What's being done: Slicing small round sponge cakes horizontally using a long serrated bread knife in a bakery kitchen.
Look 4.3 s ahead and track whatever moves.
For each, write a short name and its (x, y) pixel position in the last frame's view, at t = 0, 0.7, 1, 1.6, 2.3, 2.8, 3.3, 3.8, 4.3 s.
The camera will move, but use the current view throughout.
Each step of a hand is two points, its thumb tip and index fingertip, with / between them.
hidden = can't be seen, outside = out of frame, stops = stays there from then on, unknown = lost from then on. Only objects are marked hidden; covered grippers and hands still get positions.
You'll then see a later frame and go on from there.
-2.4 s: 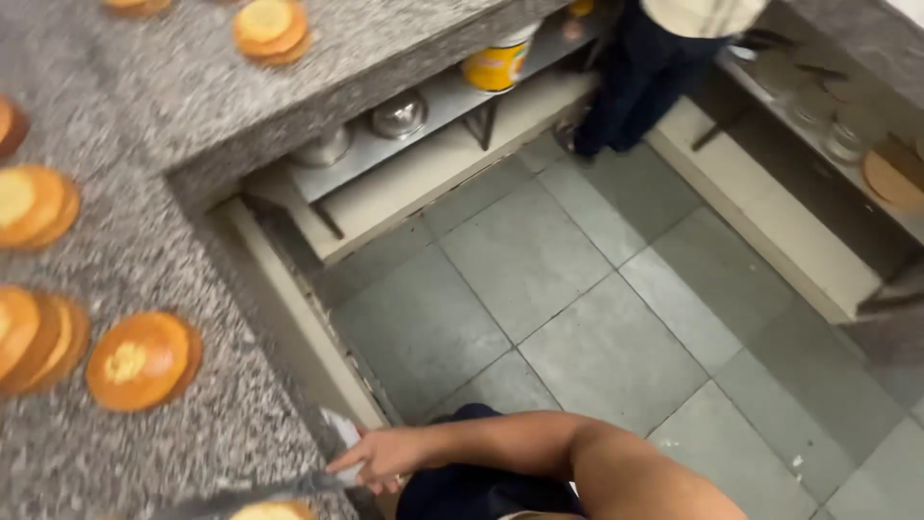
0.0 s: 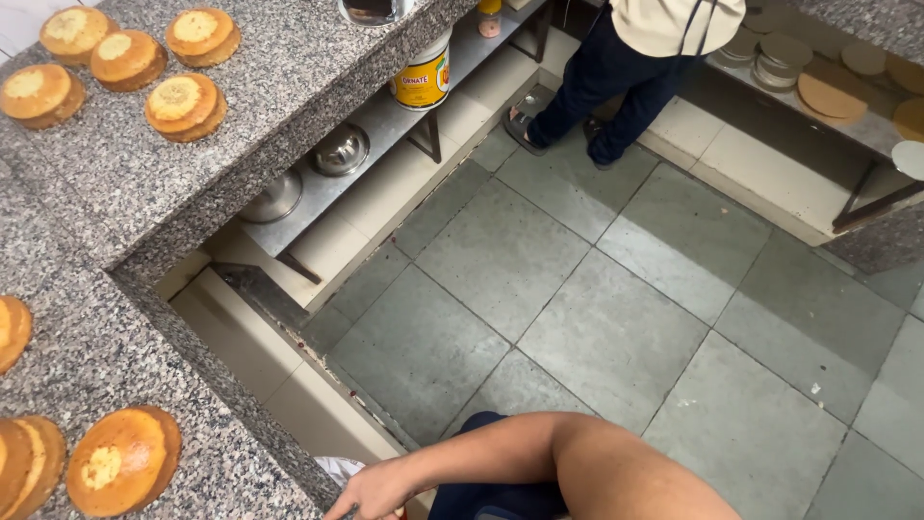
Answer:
long serrated bread knife: hidden hidden hidden (315, 469) (342, 499) (350, 509) (322, 509) (358, 505) (378, 505)
right hand: outside outside outside (407, 461)/(364, 454) (400, 469)/(378, 467) (401, 483)/(374, 481) (383, 483)/(357, 479) (405, 479)/(380, 482) (431, 482)/(406, 483)

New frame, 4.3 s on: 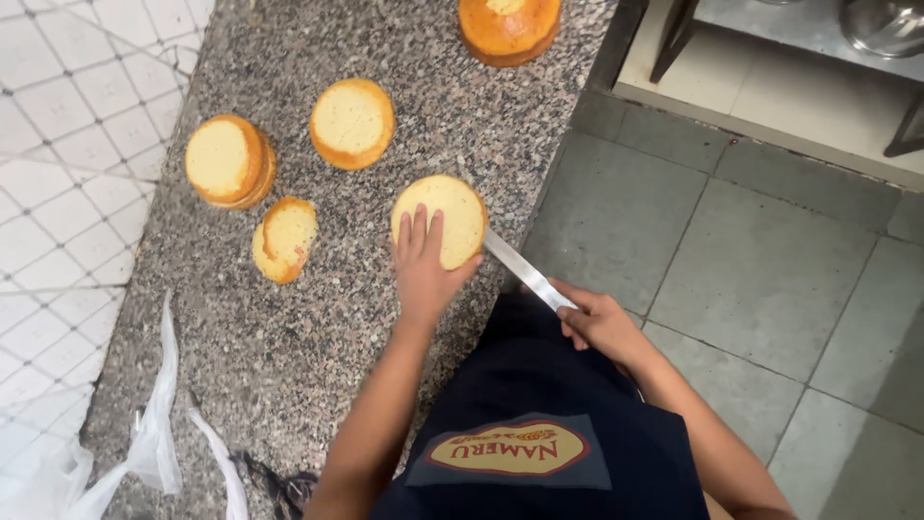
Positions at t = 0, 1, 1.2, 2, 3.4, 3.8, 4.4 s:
long serrated bread knife: (517, 263) (490, 231) (517, 266) (533, 247) (521, 259) (474, 284) (544, 215)
pale cut sponge cake base: (439, 222) (430, 207) (440, 216) (443, 208) (447, 203) (439, 222) (439, 222)
left hand: (480, 261)/(437, 215) (458, 255)/(432, 202) (472, 262)/(441, 209) (467, 254)/(451, 200) (479, 240)/(426, 192) (410, 196)/(371, 169) (348, 133)/(308, 123)
right hand: (560, 312)/(544, 281) (525, 267)/(511, 235) (555, 307)/(540, 276) (573, 291)/(556, 259) (547, 297)/(535, 264) (524, 312)/(500, 285) (589, 289)/(582, 255)

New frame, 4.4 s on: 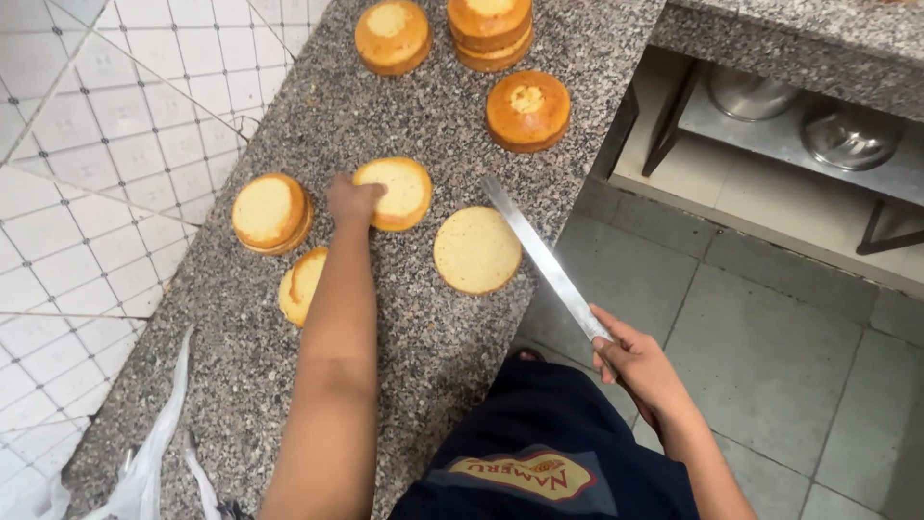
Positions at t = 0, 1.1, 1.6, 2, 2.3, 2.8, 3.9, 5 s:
long serrated bread knife: (556, 274) (582, 261) (557, 291) (484, 323) (538, 266) (400, 337) (422, 337) (365, 371)
pale cut sponge cake base: (478, 250) (478, 250) (464, 287) (258, 230) (256, 258) hidden hidden hidden
golden-rimmed sponge cake layer: (393, 194) (482, 245) (471, 245) (245, 206) (251, 224) stops
left hand: (387, 191)/(353, 179) (472, 244)/(435, 224) (434, 249)/(437, 226) (222, 219)/(230, 206) (264, 282)/(228, 281) (407, 365)/(410, 352) (284, 357)/(316, 332) (296, 396)/(355, 354)
right hand: (595, 344)/(588, 314) (606, 332)/(608, 300) (587, 338)/(587, 305) (541, 377)/(531, 343) (566, 330)/(567, 298) (460, 386)/(447, 353) (477, 394)/(470, 368) (404, 386)/(436, 387)

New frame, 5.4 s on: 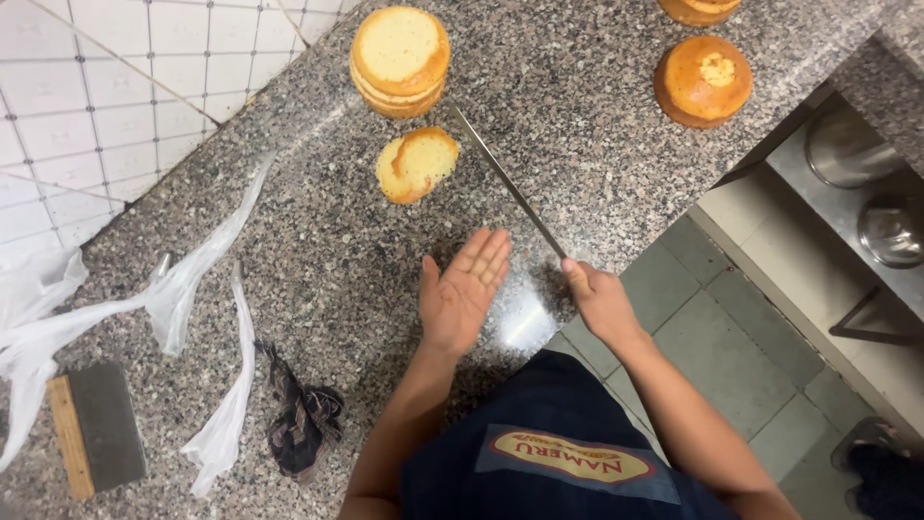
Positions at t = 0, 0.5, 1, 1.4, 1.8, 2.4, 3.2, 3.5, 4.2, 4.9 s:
long serrated bread knife: (523, 202) (513, 218) (522, 196) (496, 277) (529, 236) (528, 223) (515, 217) (460, 329) (427, 337) (663, 150)
left hand: (423, 256)/(489, 231) (426, 255)/(483, 223) (416, 250)/(502, 232) (408, 250)/(489, 221) (407, 267)/(473, 211) (411, 270)/(485, 215) (437, 245)/(534, 240) (479, 260)/(583, 362) (492, 265)/(569, 424) (676, 329)/(686, 325)
right hand: (564, 263)/(569, 283) (552, 271)/(554, 291) (562, 268)/(566, 285) (528, 301)/(540, 309) (567, 268)/(553, 311) (571, 281)/(566, 310) (572, 266)/(587, 273) (551, 312)/(568, 293) (541, 310)/(530, 298) (684, 205)/(676, 231)

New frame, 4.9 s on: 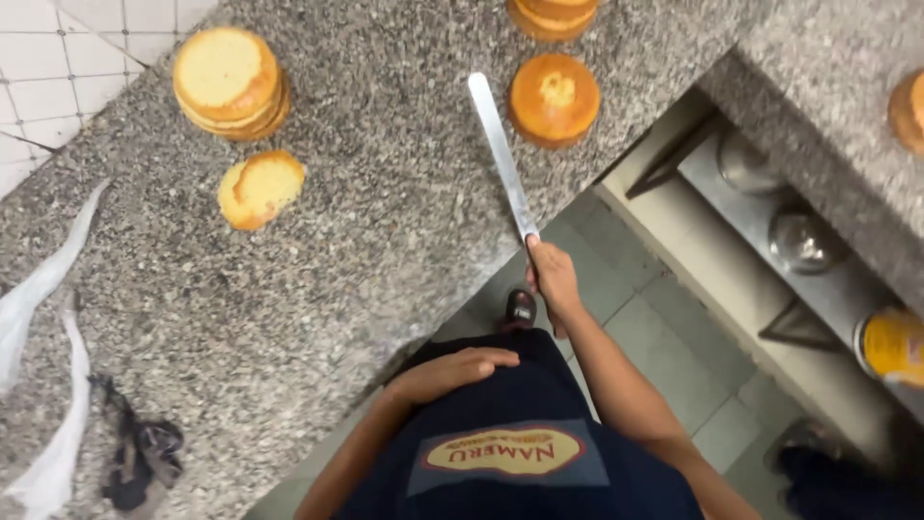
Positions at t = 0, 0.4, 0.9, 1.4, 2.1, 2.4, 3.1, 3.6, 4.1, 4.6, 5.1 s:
long serrated bread knife: (511, 181) (538, 200) (618, 298) (544, 312) (329, 204) (335, 257) (422, 269) (343, 226) (299, 329) (375, 266) (425, 230)
left hand: (487, 369)/(512, 362) (519, 348)/(534, 346) (501, 323)/(510, 317) (452, 278)/(465, 280) (292, 307)/(306, 298) (281, 348)/(281, 338) (240, 375)/(238, 365) (253, 388)/(252, 377) (253, 392)/(252, 381) (265, 376)/(264, 365) (310, 252)/(314, 241)
right hand: (532, 236)/(528, 262) (557, 251)/(554, 279) (622, 342)/(615, 367) (578, 342)/(586, 367) (398, 240)/(379, 212) (412, 278)/(397, 253) (490, 282)/(463, 268) (418, 261)/(398, 239) (368, 322)/(338, 316) (437, 288)/(417, 272) (494, 288)/(489, 268)

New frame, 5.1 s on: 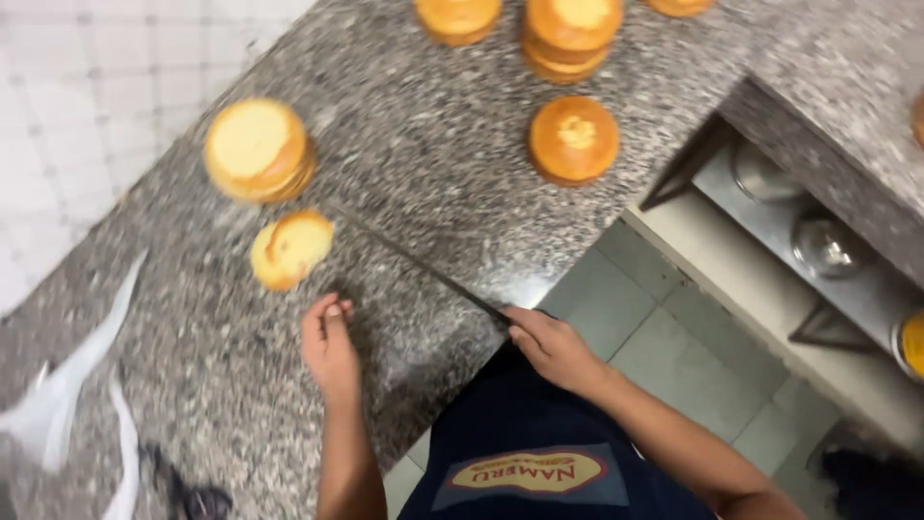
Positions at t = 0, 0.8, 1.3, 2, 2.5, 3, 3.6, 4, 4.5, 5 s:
long serrated bread knife: (440, 277) (647, 248) (608, 216) (582, 220) (566, 207) (580, 215) (583, 233) (572, 249) (577, 194) (578, 232)
golden-brown domed sponge cake: (573, 139) (550, 147) (517, 206) (507, 213) (505, 207) (507, 207) (502, 195) (504, 192) (503, 183) (506, 180)
left hand: (329, 309)/(331, 297) (616, 119)/(603, 97) (531, 173)/(502, 157) (532, 263)/(536, 194) (537, 253)/(534, 186) (553, 279)/(530, 202) (528, 241)/(522, 171) (533, 233)/(517, 165) (528, 237)/(507, 163) (528, 226)/(511, 149)
right hand: (514, 330)/(507, 309) (662, 294)/(649, 297) (632, 270)/(624, 245) (614, 275)/(604, 250) (595, 267)/(586, 237) (613, 271)/(603, 245) (612, 279)/(600, 252) (603, 294)/(591, 265) (607, 247)/(597, 220) (602, 267)/(591, 241)

